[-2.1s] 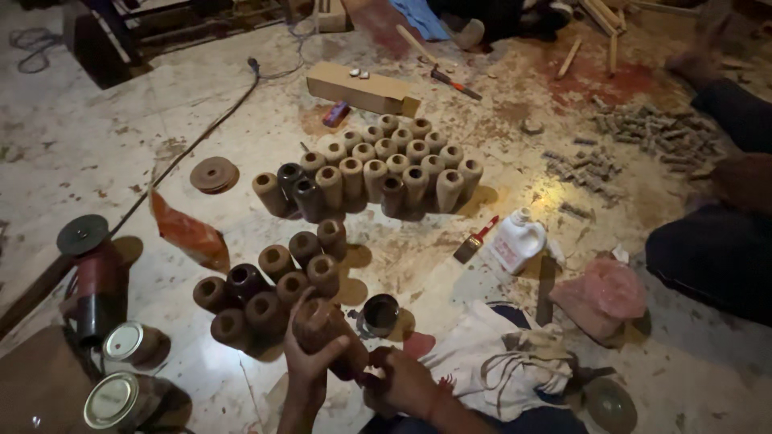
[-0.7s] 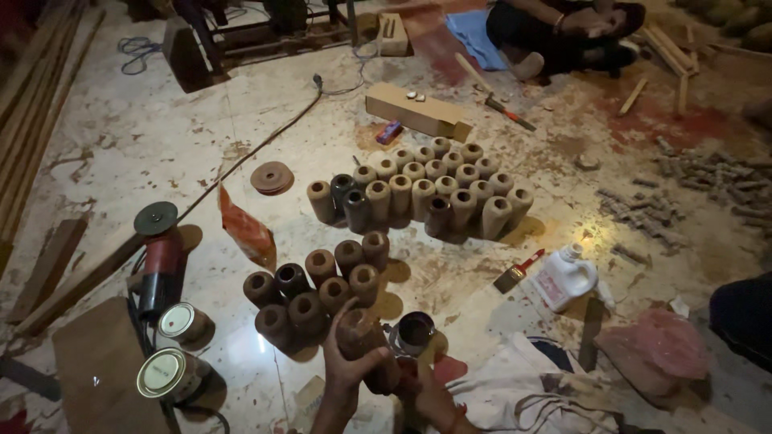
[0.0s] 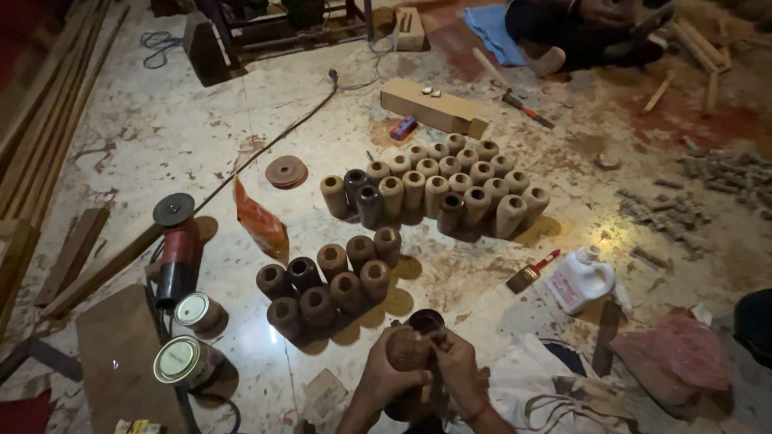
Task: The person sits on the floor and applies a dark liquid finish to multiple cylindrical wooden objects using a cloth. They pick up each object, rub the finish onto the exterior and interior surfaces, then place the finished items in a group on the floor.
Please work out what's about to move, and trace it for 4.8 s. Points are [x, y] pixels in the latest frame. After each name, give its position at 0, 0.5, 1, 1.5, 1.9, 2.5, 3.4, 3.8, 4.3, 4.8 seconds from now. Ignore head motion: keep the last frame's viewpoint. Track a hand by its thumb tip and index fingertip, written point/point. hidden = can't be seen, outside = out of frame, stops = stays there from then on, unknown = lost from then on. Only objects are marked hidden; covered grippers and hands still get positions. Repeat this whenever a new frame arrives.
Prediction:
brown wooden cylinder: [408, 365] [389, 356] [384, 355] [363, 342] [368, 338] [395, 357] [383, 347] [395, 365] stops
small stained cloth: [434, 340] [421, 344] [428, 341] [443, 324] [431, 328] [468, 322] [466, 347] [411, 384] [394, 393] [415, 371]
left hand: [427, 376]/[414, 332] [408, 358]/[393, 324] [400, 350]/[383, 319] [379, 330]/[352, 305] [388, 328]/[362, 303] [370, 326]/[386, 300] [349, 323]/[369, 313] [362, 333]/[392, 337] [357, 325]/[389, 334] [359, 336]/[381, 334]
right hand: [418, 328]/[414, 326] [403, 352]/[407, 323] [425, 340]/[426, 327] [442, 329]/[439, 317] [438, 346]/[437, 339] [480, 333]/[479, 318] [475, 361]/[470, 344] [407, 395]/[411, 379] [406, 404]/[402, 391] [410, 384]/[410, 376]

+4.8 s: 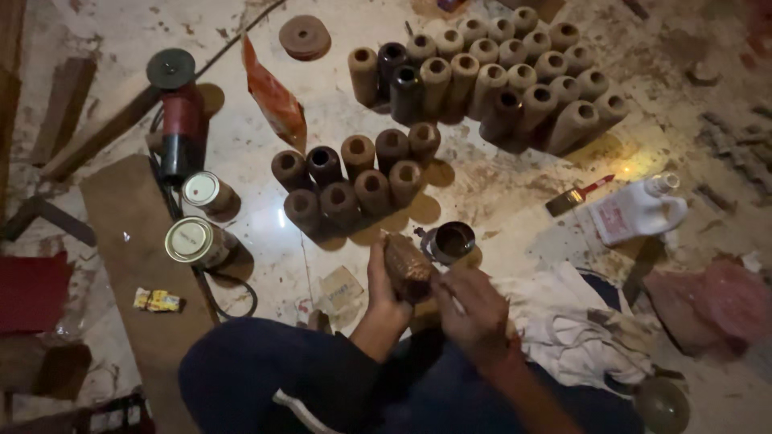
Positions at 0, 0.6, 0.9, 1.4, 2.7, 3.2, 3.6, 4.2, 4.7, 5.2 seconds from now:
brown wooden cylinder: [407, 265] [404, 267] [408, 267] [410, 266] [395, 265] [372, 245] [408, 201] [425, 156] [431, 162] [438, 168]
small stained cloth: [435, 280] [435, 296] [422, 310] [429, 280] hidden [416, 311] [407, 319] [393, 316] [391, 321] [403, 313]
left hand: [376, 237]/[398, 238] [376, 236]/[400, 239] [375, 240]/[401, 239] [379, 233]/[403, 238] [367, 237]/[390, 242] [337, 222]/[360, 217] [421, 207]/[394, 173] [436, 186]/[428, 141] [461, 152]/[460, 113] [396, 91]/[368, 53]
right hand: [429, 291]/[431, 284] [434, 299]/[439, 293] [427, 307]/[433, 298] [424, 292]/[430, 284] [410, 309]/[408, 296] [403, 312]/[399, 303] [402, 325]/[396, 315] [390, 324]/[382, 315] [383, 325]/[380, 317] [377, 331]/[376, 323]

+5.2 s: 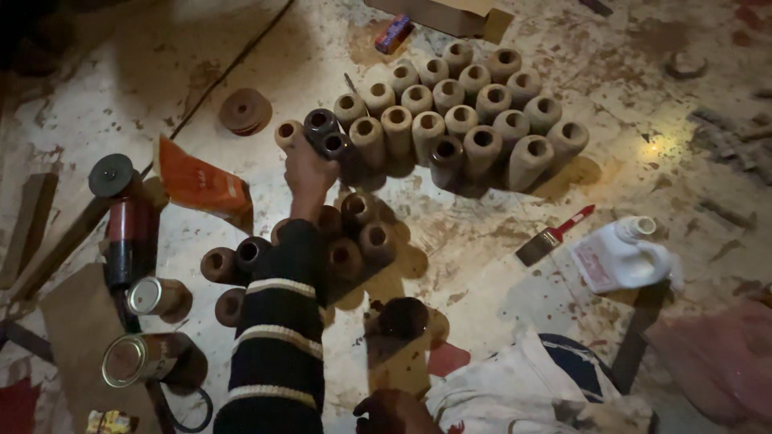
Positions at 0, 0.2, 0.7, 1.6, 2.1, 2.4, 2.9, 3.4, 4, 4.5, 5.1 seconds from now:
dark glossy wooden cylinder: [338, 152] [339, 152] [292, 148] [310, 348] [316, 351] [343, 356] [369, 374] [373, 369] [376, 374] [375, 376] [381, 371]
small stained cloth: [376, 400] [381, 396] [393, 385] [428, 306] [426, 305] [447, 316] [397, 364] [346, 428] hidden hidden [363, 415]
left hand: [341, 153]/[304, 121] [362, 158]/[317, 128] [286, 138]/[249, 120] [288, 306]/[330, 307] [290, 309]/[336, 311] [323, 313]/[367, 315] [358, 322]/[400, 339] [366, 323]/[401, 337] [373, 327]/[406, 335] [376, 335]/[407, 344] [380, 327]/[413, 346]
right hand: [351, 423]/[352, 411] [343, 428]/[341, 416] [388, 390]/[390, 370] [431, 312]/[435, 313] [429, 314]/[430, 310] [459, 321]/[455, 312] [395, 379]/[389, 367] [371, 415]/[365, 405] [387, 395]/[380, 389] [381, 394]/[372, 382] [389, 408]/[378, 397]

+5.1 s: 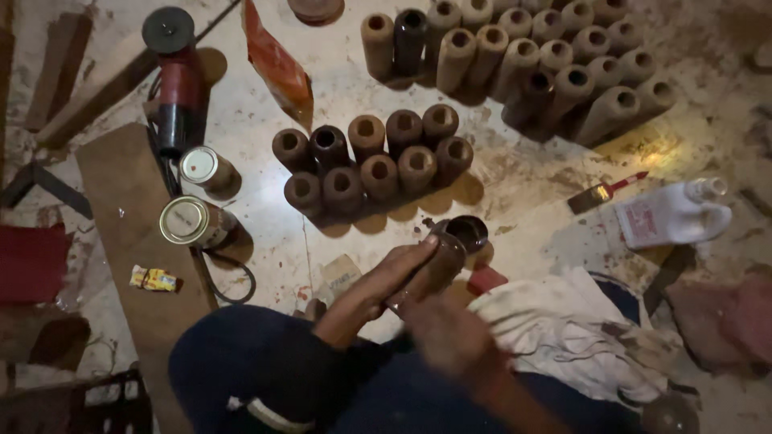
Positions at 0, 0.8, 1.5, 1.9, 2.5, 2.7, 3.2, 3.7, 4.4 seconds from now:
dark glossy wooden cylinder: [429, 274] [428, 277] [429, 275] [428, 276] [429, 273] [433, 276] [449, 259] [448, 256] [444, 252]
small stained cloth: [407, 307] [407, 307] [400, 314] [412, 300] [407, 315] [479, 249] [482, 257] [447, 276] [480, 258]
left hand: [431, 238]/[451, 263] [420, 236]/[446, 258] [427, 240]/[446, 257] [418, 233]/[444, 258] [413, 231]/[443, 258] [423, 234]/[445, 248] [457, 298]/[442, 233] [447, 284]/[442, 231] [443, 285]/[431, 227]
right hand: [430, 306]/[424, 295] [423, 311]/[414, 299] [427, 313]/[420, 303] [437, 292]/[434, 284] [423, 309]/[426, 299] [470, 264]/[476, 261] [481, 262]/[480, 257] [447, 281]/[451, 271] [484, 266]/[472, 263]

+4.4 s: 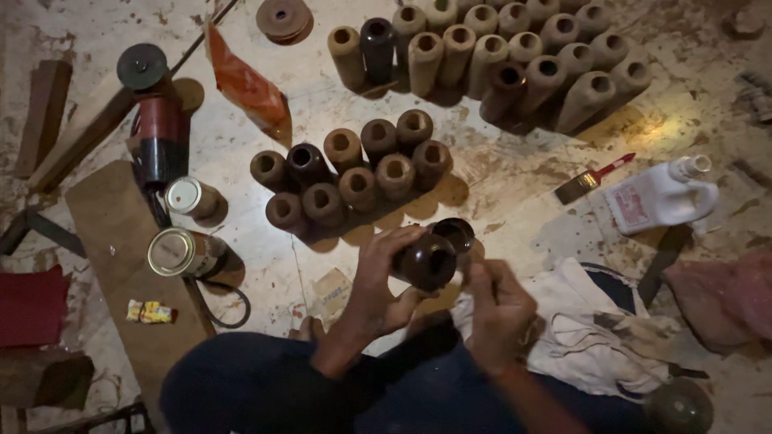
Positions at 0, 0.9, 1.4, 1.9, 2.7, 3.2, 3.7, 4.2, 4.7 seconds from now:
dark glossy wooden cylinder: [425, 262] [426, 266] [410, 265] [404, 182] [449, 117] stops
reddish-brown glossy wooden cylinder: [502, 93] [502, 93] [502, 93] [502, 93] [502, 93] [503, 85] [460, 148] [362, 248] [385, 245]
small stained cloth: [470, 260] [438, 284] [478, 242] [388, 327] [377, 317] [394, 298] [411, 279] [465, 232] [459, 234]
left hand: [435, 291]/[415, 235] [444, 292]/[421, 235] [382, 241]/[405, 237] [411, 195]/[377, 147] [445, 144]/[429, 97] [501, 113]/[487, 80] [413, 153]/[408, 136] [328, 226]/[361, 222] [355, 221]/[378, 213]
right hand: [475, 267]/[464, 265] [433, 292]/[440, 281] [478, 245]/[474, 245] [383, 343]/[373, 333] [367, 324]/[376, 324] [366, 325]/[373, 321] [402, 292]/[403, 284] [469, 242]/[470, 231] [466, 248]/[459, 243]

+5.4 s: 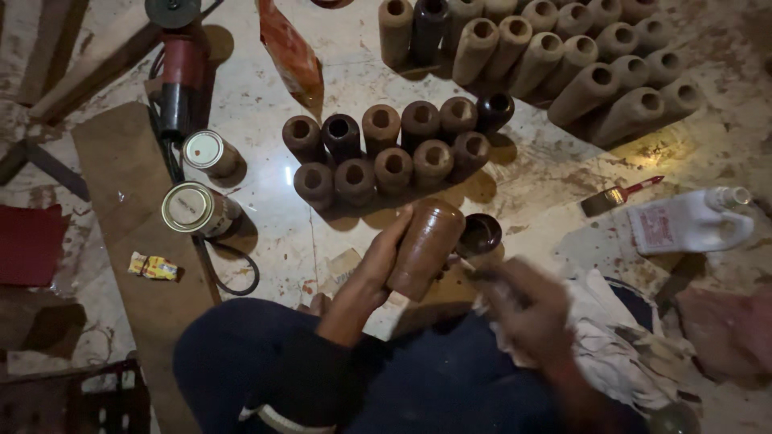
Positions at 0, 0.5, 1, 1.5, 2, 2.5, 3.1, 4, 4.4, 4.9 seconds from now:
reddish-brown glossy wooden cylinder: [426, 248] [433, 265] [434, 266] [438, 265] [433, 278] [433, 266] [439, 275] [438, 277] [438, 260] [419, 241]
small stained cloth: [470, 269] [403, 316] [480, 243] [415, 310] [461, 242] [468, 243] [477, 244] [420, 313] [407, 305] [490, 227]
left hand: [404, 206]/[436, 220] [422, 224]/[444, 238] [428, 226]/[449, 243] [433, 227]/[449, 243] [441, 236]/[458, 254] [433, 229]/[449, 250] [445, 236]/[460, 249] [418, 226]/[445, 243] [425, 227]/[436, 226] [433, 234]/[418, 210]
right hand: [477, 288]/[476, 270] [437, 310]/[430, 299] [462, 274]/[466, 270] [432, 314]/[431, 311] [460, 275]/[462, 272] [440, 303]/[441, 291] [465, 276]/[469, 269] [439, 302]/[435, 299] [420, 324]/[419, 311] [489, 235]/[491, 219]

